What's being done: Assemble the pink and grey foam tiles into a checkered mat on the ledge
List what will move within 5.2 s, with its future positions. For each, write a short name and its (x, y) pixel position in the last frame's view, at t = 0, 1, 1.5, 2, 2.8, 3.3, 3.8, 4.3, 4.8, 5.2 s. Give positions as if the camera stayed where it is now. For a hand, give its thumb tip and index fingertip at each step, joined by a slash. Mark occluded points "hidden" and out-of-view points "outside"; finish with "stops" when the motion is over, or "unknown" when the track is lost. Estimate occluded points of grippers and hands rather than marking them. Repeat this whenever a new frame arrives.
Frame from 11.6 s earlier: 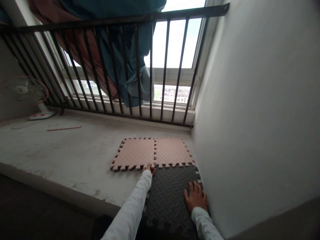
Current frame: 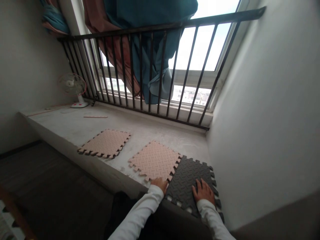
pink foam tile: (106, 143) (106, 143) (106, 143) (106, 143) (106, 143) (106, 143) (107, 142) (175, 156) (189, 157) (190, 152)
pink foam tile: (155, 161) (146, 163) (146, 163) stops
left hand: (167, 187)/(167, 185) (159, 186)/(161, 180) (162, 184)/(162, 182) (167, 161)/(168, 161) (173, 161)/(172, 158) (140, 151)/(138, 146) (118, 154)/(114, 155) (187, 180)/(185, 169) (167, 187)/(161, 172) (165, 187)/(160, 172)
right hand: (194, 187)/(197, 180) (194, 187)/(198, 180) (194, 187)/(197, 180) (193, 188)/(196, 181) (193, 189)/(196, 182) (194, 189)/(197, 182) (194, 188)/(197, 181) (204, 186)/(209, 182) (184, 171)/(189, 165) unknown

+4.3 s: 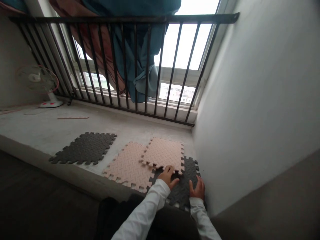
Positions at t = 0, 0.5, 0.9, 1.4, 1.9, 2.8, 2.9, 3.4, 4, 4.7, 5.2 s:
pink foam tile: (163, 154) (177, 154) (177, 149) (178, 144) stops
grey foam tile: (86, 148) (86, 148) (86, 148) (86, 148) (86, 148) (86, 148) (86, 148) (86, 148) (86, 148) (86, 148) (121, 135)
left hand: (175, 176)/(172, 166) (155, 185)/(149, 171) (154, 185)/(149, 172) (154, 186)/(149, 171) (155, 187)/(149, 172) (154, 186)/(149, 171) (154, 186)/(149, 171) (154, 184)/(149, 171) (154, 185)/(149, 171) (140, 170)/(141, 166) unknown
right hand: (190, 180)/(194, 175) (172, 167)/(176, 161) unknown

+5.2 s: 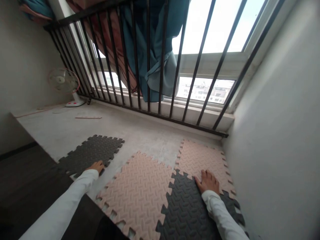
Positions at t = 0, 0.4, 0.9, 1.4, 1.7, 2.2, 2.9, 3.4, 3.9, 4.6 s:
grey foam tile: (120, 150) (142, 143) (162, 145) stops
right hand: (196, 177)/(202, 171) (196, 177)/(202, 171) (196, 177)/(202, 171) (196, 177)/(202, 171) (196, 177)/(202, 171) (196, 177)/(203, 171) (196, 177)/(202, 171) (196, 177)/(202, 171) (196, 177)/(203, 171) (178, 143)/(184, 138)

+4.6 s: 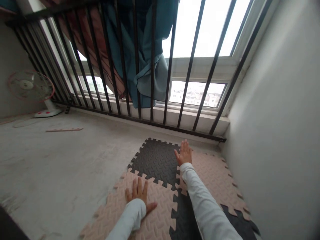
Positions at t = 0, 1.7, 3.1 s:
right hand: (176, 153)/(182, 146) outside outside

